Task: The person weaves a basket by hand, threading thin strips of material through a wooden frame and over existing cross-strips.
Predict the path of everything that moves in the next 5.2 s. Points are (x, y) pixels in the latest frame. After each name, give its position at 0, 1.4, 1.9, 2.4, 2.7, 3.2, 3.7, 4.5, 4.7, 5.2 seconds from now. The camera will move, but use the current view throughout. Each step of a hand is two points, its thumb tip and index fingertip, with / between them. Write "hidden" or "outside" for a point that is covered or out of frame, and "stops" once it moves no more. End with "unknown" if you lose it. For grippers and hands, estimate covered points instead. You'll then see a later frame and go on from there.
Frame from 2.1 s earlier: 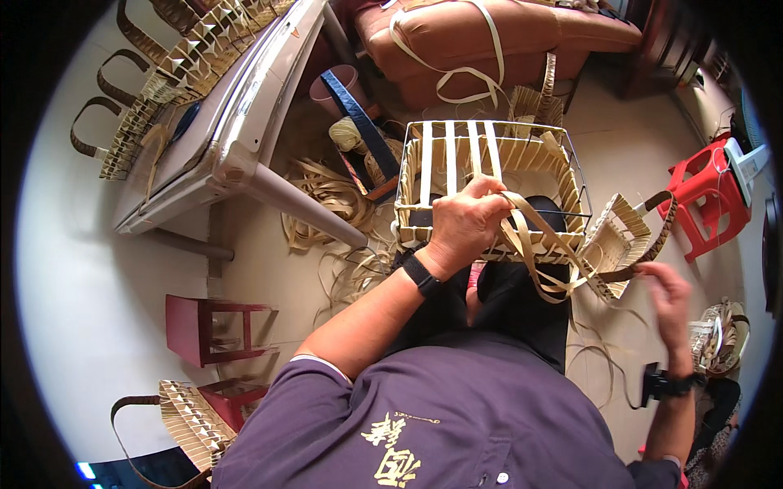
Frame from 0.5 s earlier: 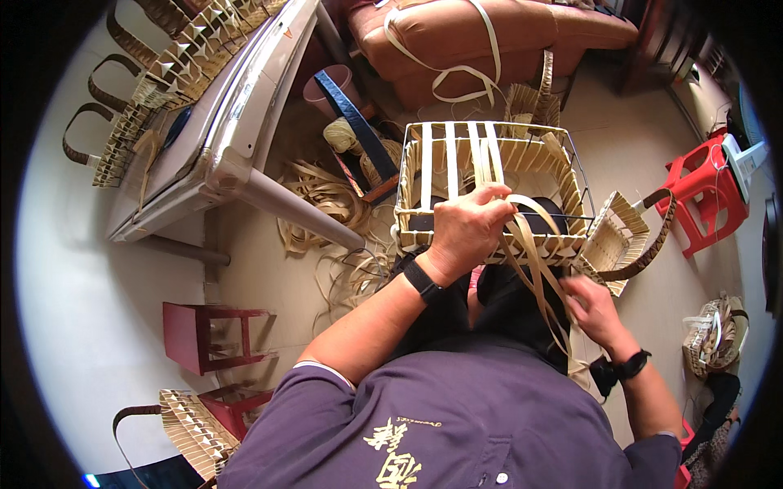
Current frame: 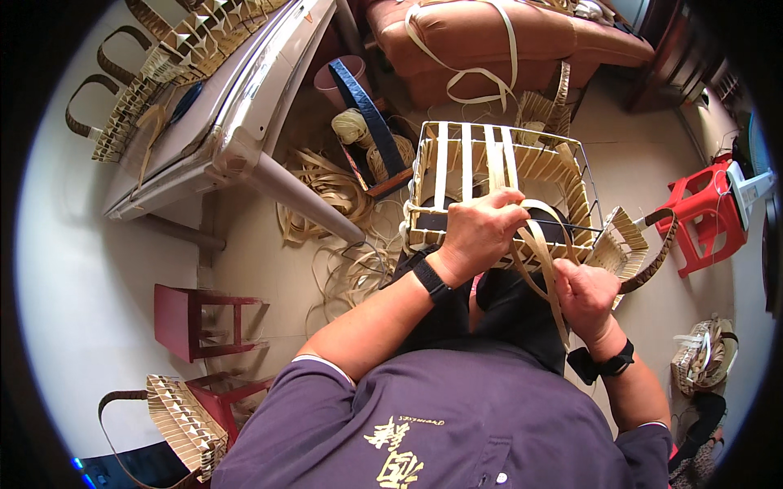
long tan weaving strip: (542, 251) (547, 268) (540, 258) (532, 250) (531, 247) (532, 261) (547, 268) (549, 215) (547, 210) (544, 260)
right hand: (570, 272)/(567, 267) (631, 456)/(635, 453) (637, 291)/(640, 298) (531, 279)/(548, 258) (541, 254)/(546, 249) (605, 382)/(605, 381) (609, 408)/(610, 406) (526, 267)/(544, 240) (538, 252)/(543, 248) (604, 400)/(600, 394)

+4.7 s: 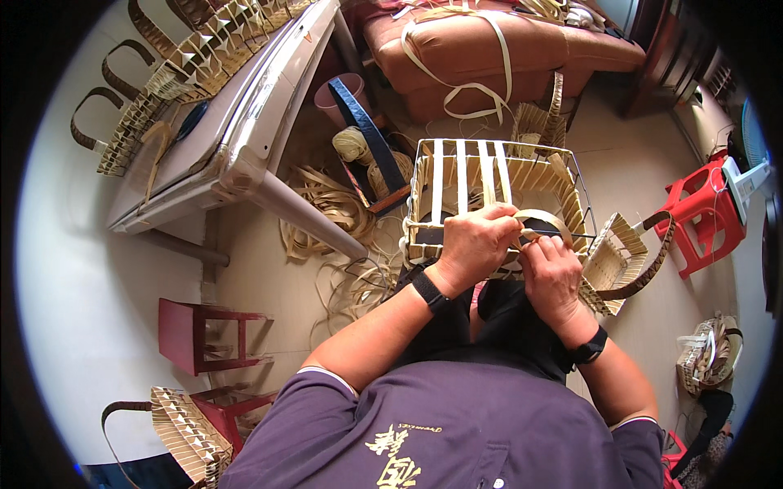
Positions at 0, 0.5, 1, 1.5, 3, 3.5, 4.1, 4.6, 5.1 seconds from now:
long tan weaving strip: (541, 220) (542, 269) (538, 271) (526, 234) (527, 257) (530, 288) (520, 258) (530, 283) (512, 253)
left hand: (529, 243)/(528, 240) (525, 245)/(530, 239) (525, 241)/(526, 238) (529, 242)/(530, 236) (513, 243)/(515, 239) (518, 242)/(521, 238) (508, 239)/(511, 234) (520, 245)/(522, 240) (498, 239)/(501, 234)
right hand: (534, 261)/(539, 257) (609, 403)/(605, 398) (607, 402)/(609, 402) (521, 264)/(533, 254) (545, 311)/(549, 307) (619, 460)/(621, 456) (548, 310)/(547, 304) (611, 484)/(613, 479) (532, 316)/(528, 308)

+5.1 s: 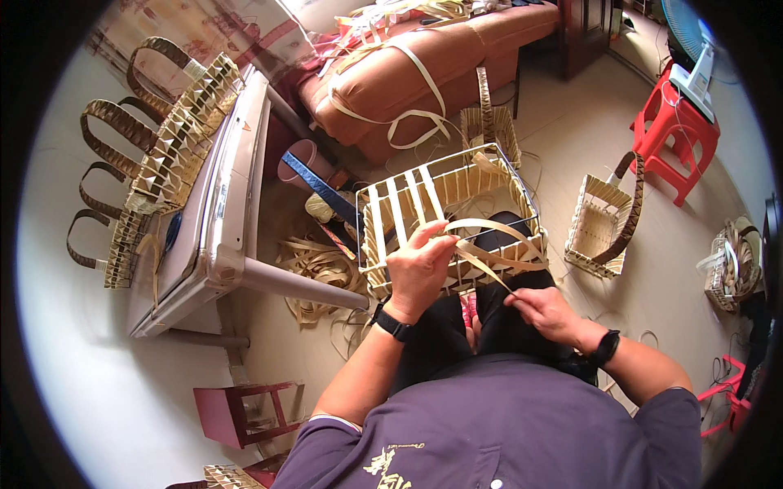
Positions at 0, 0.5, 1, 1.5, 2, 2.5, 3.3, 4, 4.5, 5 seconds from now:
long tan weaving strip: (485, 264) (504, 261) (485, 252) (488, 258) (492, 254) (496, 250) (505, 268) (493, 213) (511, 193) (506, 207)
left hand: (462, 258)/(464, 251) (471, 259)/(473, 254) (481, 257)/(482, 251) (481, 260)/(481, 251) (483, 261)/(484, 253) (488, 261)/(488, 256) (493, 271)/(492, 261) (497, 268)/(500, 258) (493, 262)/(492, 261) (479, 258)/(477, 258)
right hand: (528, 315)/(522, 308) (671, 418)/(676, 405) (501, 268)/(497, 250) (510, 267)/(507, 283) (520, 255)/(514, 268) (497, 253)/(489, 256) (512, 252)/(507, 260) (511, 199)/(496, 204) (609, 131)/(604, 121) (487, 270)/(477, 247)

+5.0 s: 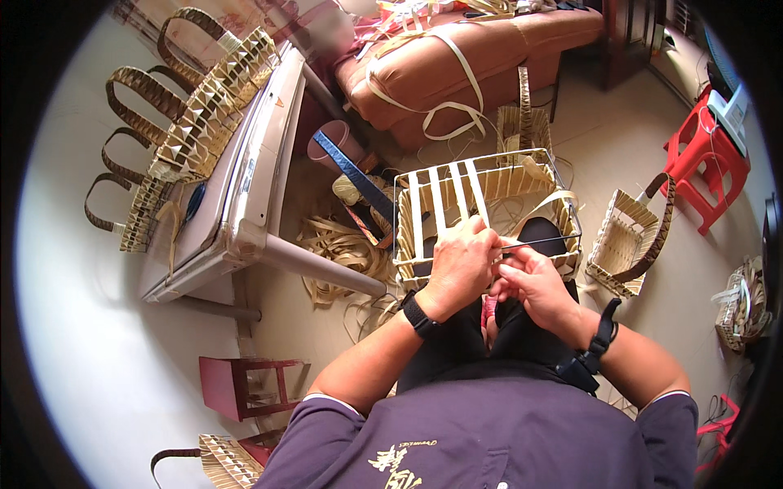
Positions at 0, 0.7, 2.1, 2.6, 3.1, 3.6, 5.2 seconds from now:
long tan weaving strip: (538, 211) (534, 262) (553, 289) (532, 275) (562, 283) (537, 282) (567, 287)
right hand: (512, 273)/(506, 248) (564, 280)/(561, 297) (629, 394)/(622, 402) (542, 292)/(557, 287) (667, 424)/(670, 421) (555, 311)/(560, 296) (665, 447)/(670, 441)

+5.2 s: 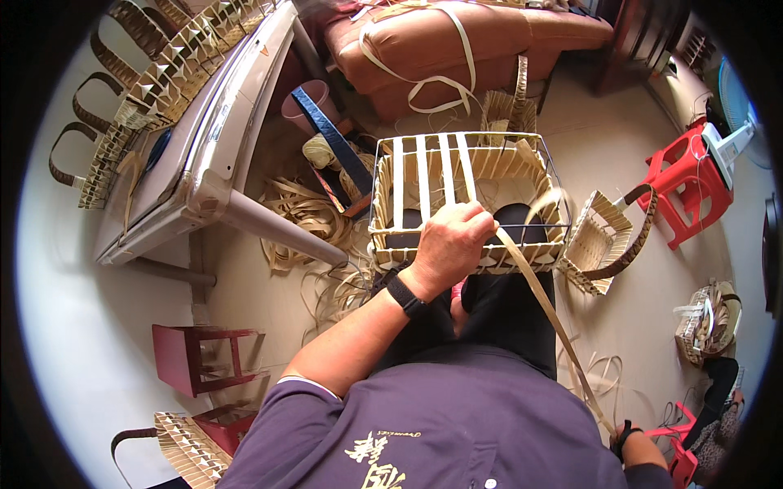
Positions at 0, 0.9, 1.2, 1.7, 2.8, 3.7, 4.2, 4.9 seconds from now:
long tan weaving strip: (531, 276) (522, 261) (528, 275) (530, 276) (534, 198) (532, 195) (532, 231) (532, 278)
right hand: (610, 441)/(614, 436) (565, 336)/(567, 345) (605, 379)/(591, 372) (607, 290)/(602, 287) (584, 174)/(563, 175) (515, 261)/(514, 239) (565, 237)/(561, 255) (572, 412)/(572, 412)

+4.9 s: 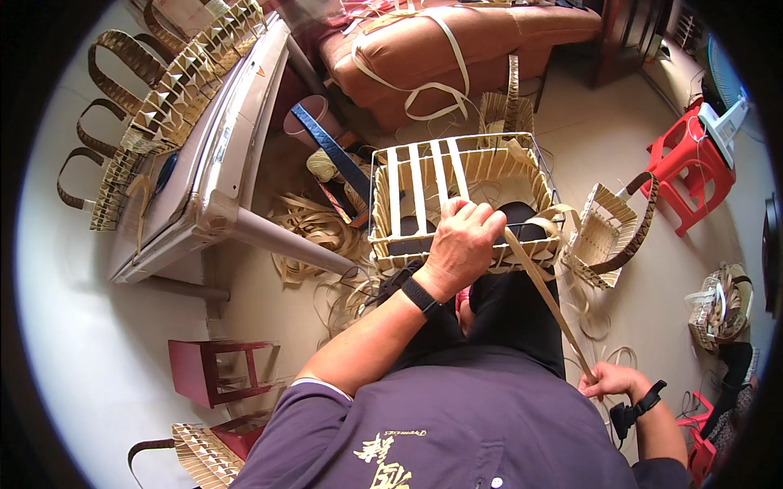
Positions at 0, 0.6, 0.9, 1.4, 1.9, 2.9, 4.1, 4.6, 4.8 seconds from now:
long tan weaving strip: (533, 275) (530, 284) (520, 283) (505, 254) (526, 276) (520, 269) (536, 274) (518, 263) (511, 259)
left hand: (504, 238)/(505, 237) (498, 245)/(503, 241) (489, 245)/(492, 241) (497, 241)/(496, 239) (502, 243)/(497, 240) (500, 244)/(495, 242) (512, 244)/(508, 241) (502, 240)/(499, 238) (494, 241)/(490, 239)
right hand: (590, 408)/(591, 408) (609, 434)/(607, 439) (595, 346)/(595, 339) (521, 272)/(531, 263) (616, 406)/(616, 406) (573, 312)/(568, 311) (616, 393)/(618, 394) (546, 280)/(543, 274) (536, 273)/(543, 276)

